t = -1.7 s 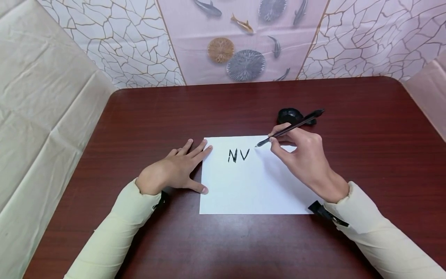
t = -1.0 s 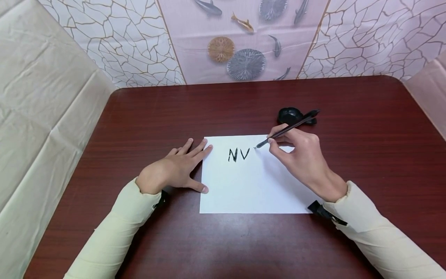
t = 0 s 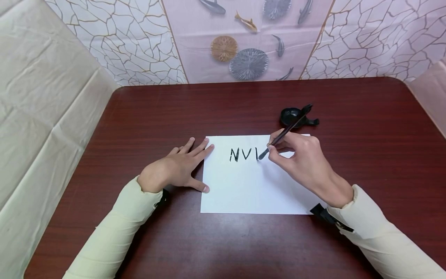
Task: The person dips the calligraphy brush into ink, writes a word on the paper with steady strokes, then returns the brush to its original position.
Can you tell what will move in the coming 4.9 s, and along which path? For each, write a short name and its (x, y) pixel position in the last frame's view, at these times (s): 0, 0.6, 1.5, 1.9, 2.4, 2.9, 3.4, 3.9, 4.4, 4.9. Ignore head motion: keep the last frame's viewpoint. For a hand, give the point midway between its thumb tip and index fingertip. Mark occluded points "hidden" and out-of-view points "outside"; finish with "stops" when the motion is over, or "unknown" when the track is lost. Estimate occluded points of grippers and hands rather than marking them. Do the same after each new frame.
black calligraphy brush: (286, 132) (286, 132) (306, 121) (304, 120) (299, 123) (298, 124) (294, 126) (298, 123) stops
right hand: (276, 145) (276, 145) (288, 132) (287, 132) (285, 134) (284, 135) (284, 139) (287, 136) stops

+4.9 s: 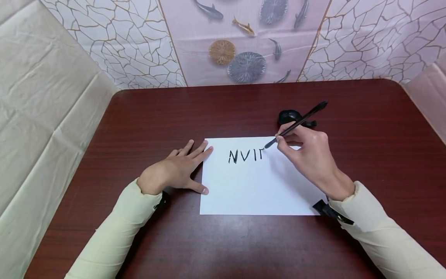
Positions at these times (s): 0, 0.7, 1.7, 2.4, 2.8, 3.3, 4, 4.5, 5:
black calligraphy brush: (295, 125) (297, 122) (290, 127) (303, 119) (302, 119) (303, 120) (299, 122) (297, 123) (303, 119)
right hand: (283, 135) (288, 136) (281, 141) (288, 133) (289, 133) (292, 130) (290, 134) (288, 139) (293, 135)

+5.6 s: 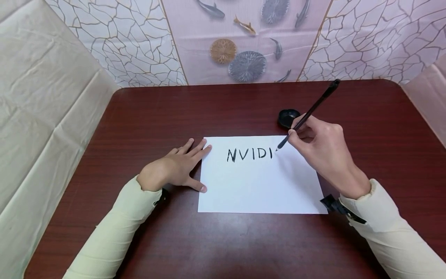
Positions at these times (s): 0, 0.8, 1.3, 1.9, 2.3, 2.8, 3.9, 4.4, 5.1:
black calligraphy brush: (307, 116) (310, 115) (314, 119) (314, 120) (310, 122) (312, 122) (310, 121) (319, 116) (316, 118)
right hand: (295, 130) (297, 129) (299, 130) (300, 130) (297, 135) (299, 134) (301, 135) (305, 132) (301, 131)

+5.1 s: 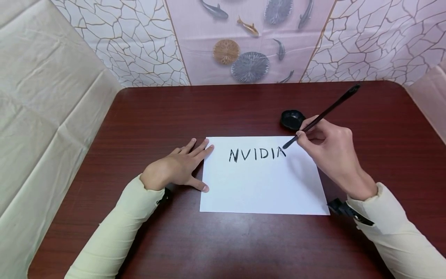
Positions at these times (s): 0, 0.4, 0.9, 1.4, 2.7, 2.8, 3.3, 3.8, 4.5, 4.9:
black calligraphy brush: (319, 119) (317, 119) (319, 119) (333, 112) (332, 105) (328, 112) (321, 125) (316, 139) stops
right hand: (304, 132) (303, 132) (305, 131) (313, 126) (330, 116) (328, 119) (321, 130) (316, 141) stops

